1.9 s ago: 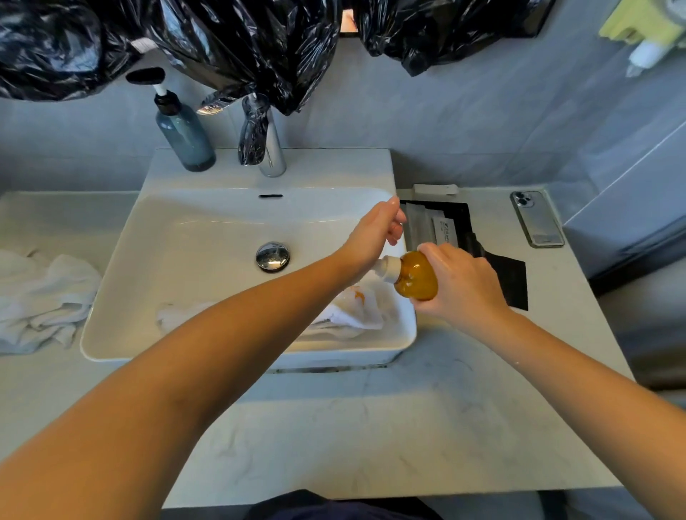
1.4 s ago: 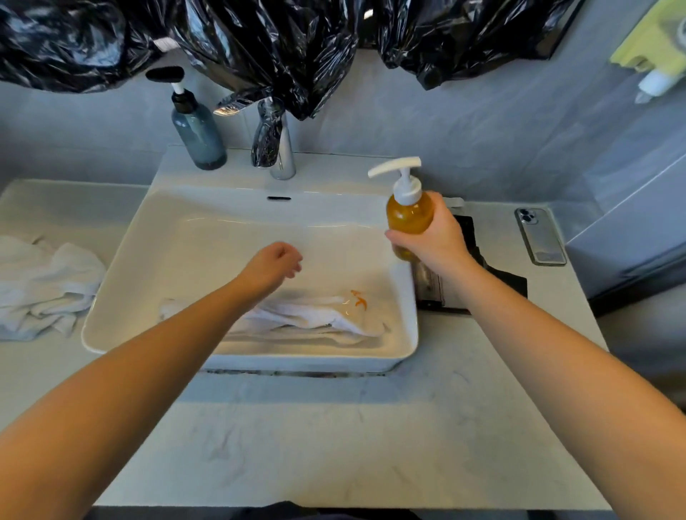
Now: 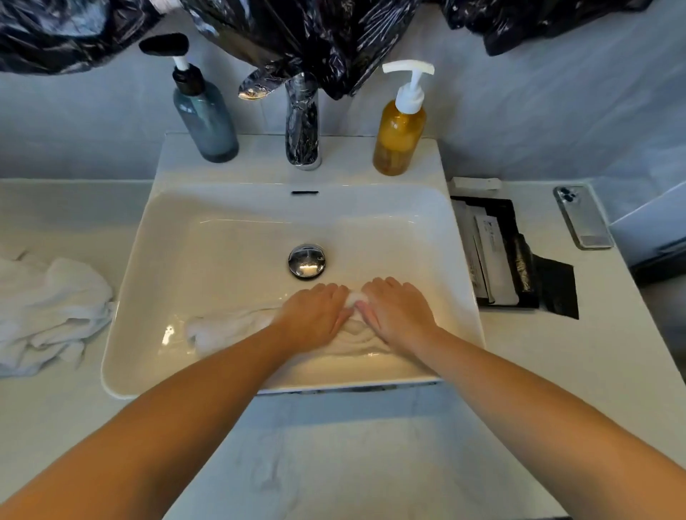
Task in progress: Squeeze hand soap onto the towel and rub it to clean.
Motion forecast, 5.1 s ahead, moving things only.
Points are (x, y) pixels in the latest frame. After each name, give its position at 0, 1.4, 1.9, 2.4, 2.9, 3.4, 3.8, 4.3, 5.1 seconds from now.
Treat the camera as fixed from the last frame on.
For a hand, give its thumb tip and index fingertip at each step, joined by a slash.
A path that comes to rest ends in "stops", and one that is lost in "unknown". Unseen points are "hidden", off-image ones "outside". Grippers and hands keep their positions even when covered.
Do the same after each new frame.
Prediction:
wet white towel: (322, 330) (276, 302) (306, 317) (315, 318) (323, 300) (268, 302) (280, 277) (250, 231) (294, 284)
left hand: (353, 308)/(340, 297) (261, 320)/(255, 301) (308, 343)/(312, 297) (317, 343)/(321, 301) (317, 320)/(308, 290) (228, 288)/(217, 256) (247, 205)/(275, 214) (285, 176)/(291, 153) (293, 288)/(286, 275)
right hand: (358, 300)/(365, 295) (281, 316)/(294, 295) (338, 341)/(339, 294) (352, 343)/(347, 300) (347, 311)/(357, 294) (304, 310)/(297, 288) (288, 255)/(294, 253) (331, 219)/(339, 194) (311, 281)/(315, 269)

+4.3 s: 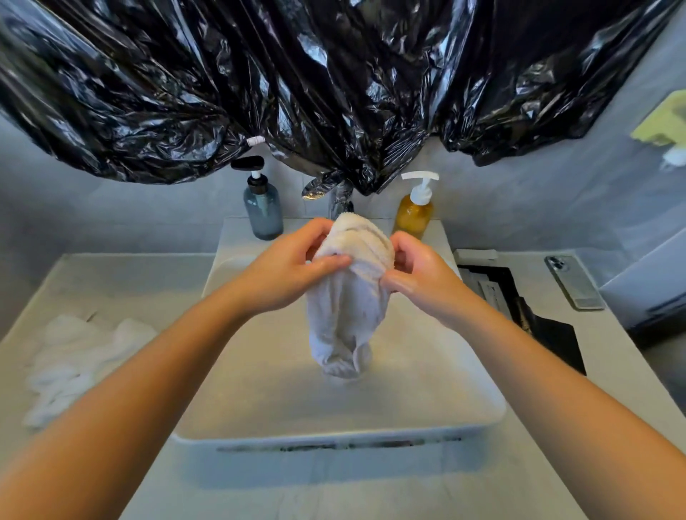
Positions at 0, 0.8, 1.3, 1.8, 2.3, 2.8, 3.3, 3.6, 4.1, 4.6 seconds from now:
amber soap pump bottle: (415, 211) (415, 211) (415, 211) (415, 211) (415, 211) (415, 211) (396, 312) (377, 327) (414, 326) (410, 228)
wet white towel: (347, 292) (333, 345) (337, 378) (331, 382) (337, 378) (338, 380) (345, 381) stops
left hand: (349, 255)/(348, 239) (327, 344)/(319, 334) (332, 390)/(336, 332) (332, 373)/(333, 344) (311, 387)/(305, 353) (305, 379)/(306, 358) (314, 268)/(322, 273) (319, 263)/(330, 275) (363, 260)/(375, 279) (302, 350)/(305, 347)
right hand: (377, 284)/(382, 266) (343, 339)/(346, 328) (355, 355)/(335, 346) (337, 360)/(343, 351) (345, 362)/(348, 328) (400, 235)/(435, 212) (389, 342)/(391, 291) (373, 356)/(372, 300) (408, 356)/(411, 301) (393, 249)/(410, 217)

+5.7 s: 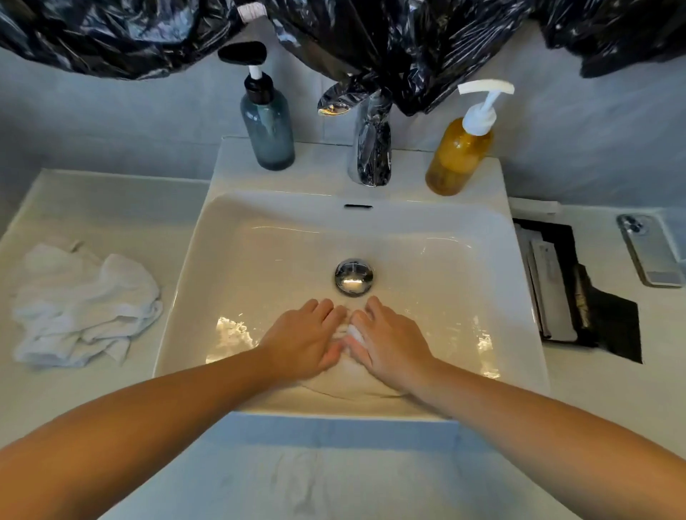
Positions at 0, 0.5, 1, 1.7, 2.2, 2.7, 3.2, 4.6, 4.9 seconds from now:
wet white towel: (345, 359) (344, 350) (358, 351) (340, 330) (345, 338) (347, 344) (319, 350) (354, 310) (350, 341)
left hand: (341, 343)/(340, 313) (334, 347)/(328, 310) (360, 317)/(370, 296) (318, 342)/(316, 311) (346, 301)/(339, 287) (287, 334)/(305, 309) (295, 293)/(286, 285) (344, 303)/(345, 271) (350, 339)/(346, 303)
right hand: (343, 338)/(355, 323) (373, 299)/(369, 311) (373, 318)/(377, 298) (364, 348)/(374, 338) (347, 291)/(350, 285) (420, 336)/(400, 324) (357, 370)/(373, 347) (376, 309)/(370, 285) (353, 332)/(362, 309)

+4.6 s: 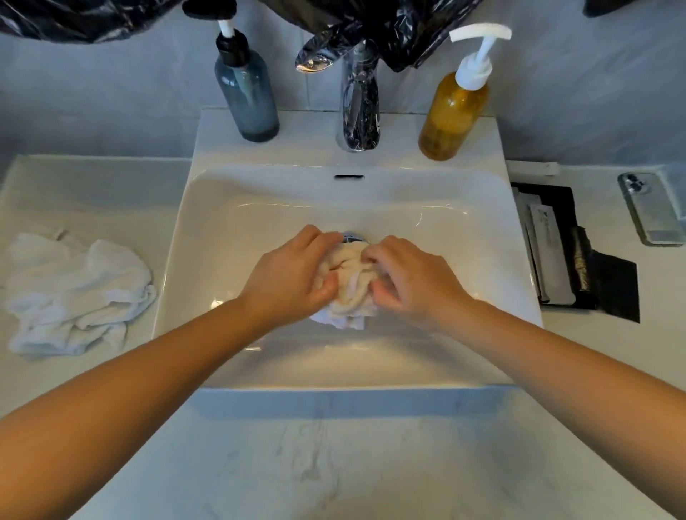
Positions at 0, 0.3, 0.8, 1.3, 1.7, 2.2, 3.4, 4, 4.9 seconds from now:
wet white towel: (348, 284) (346, 315) (345, 312) (333, 327) (336, 330) (342, 331) (342, 319) (344, 317) (343, 301)
left hand: (337, 277)/(338, 245) (346, 314)/(341, 277) (340, 279)/(335, 264) (324, 302)/(331, 283) (336, 295)/(329, 296) (335, 319)/(335, 294) (343, 284)/(340, 277) (342, 307)/(336, 287) (277, 280)/(266, 277)
right hand: (371, 281)/(364, 258) (348, 306)/(357, 283) (346, 278)/(356, 269) (343, 321)/(332, 290) (339, 307)/(329, 304) (343, 316)/(347, 291) (349, 281)/(355, 293) (338, 296)/(350, 290) (449, 273)/(439, 289)

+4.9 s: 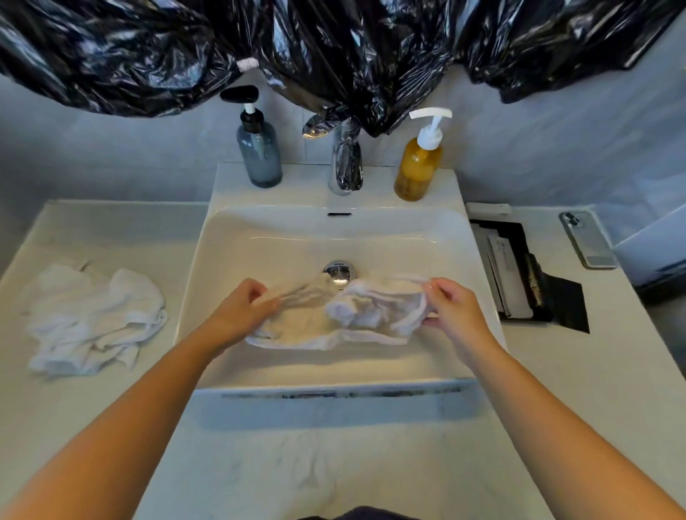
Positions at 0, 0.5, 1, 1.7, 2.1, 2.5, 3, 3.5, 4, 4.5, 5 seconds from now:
wet white towel: (338, 312) (347, 333) (336, 298) (343, 280) (357, 291) (359, 305) (342, 313) (366, 305) (355, 298) (355, 290) (361, 302)
left hand: (282, 296)/(272, 295) (323, 361)/(321, 330) (322, 235)/(336, 257) (313, 236)/(332, 236) (339, 238)/(346, 266) (312, 311)/(305, 289) (288, 296)/(284, 274) (347, 268)/(355, 274) (334, 252)/(340, 267) (321, 277)/(321, 269) (343, 239)/(343, 256)
right hand: (422, 285)/(415, 297) (371, 334)/(361, 293) (342, 237)/(338, 260) (368, 242)/(376, 267) (385, 211)/(373, 239) (417, 259)/(429, 289) (328, 302)/(315, 267) (370, 240)/(366, 259) (362, 245)/(361, 260) (365, 251)/(362, 248) (368, 233)/(361, 251)

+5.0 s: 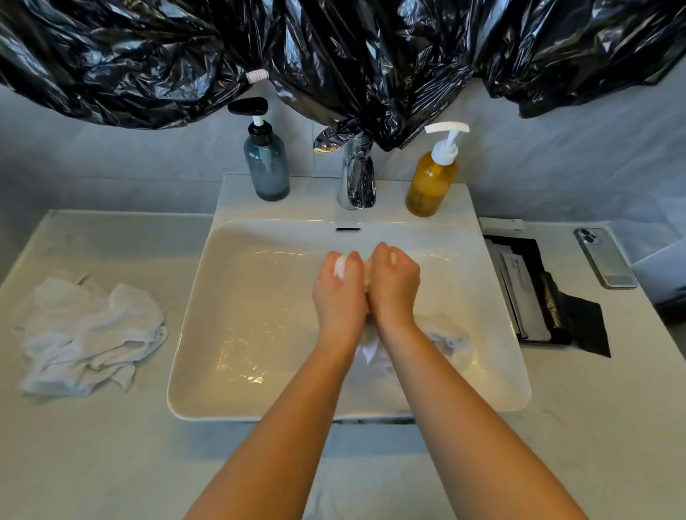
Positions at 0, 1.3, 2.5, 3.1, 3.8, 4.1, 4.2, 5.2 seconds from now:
wet white towel: (373, 327) (372, 328) (356, 311) (359, 342) (375, 319) (365, 324) (374, 327) (372, 317)
left hand: (354, 258)/(355, 277) (348, 254)/(349, 274) (321, 247)/(324, 268) (358, 332)/(361, 296) (369, 257)/(380, 287) (360, 259)/(365, 287) (367, 266)/(371, 292) (361, 260)/(349, 273)
right hand: (380, 251)/(373, 271) (378, 256)/(370, 279) (367, 265)/(362, 284) (344, 322)/(343, 302) (392, 251)/(370, 274) (375, 268)/(362, 278) (386, 266)/(375, 282) (373, 304)/(384, 290)

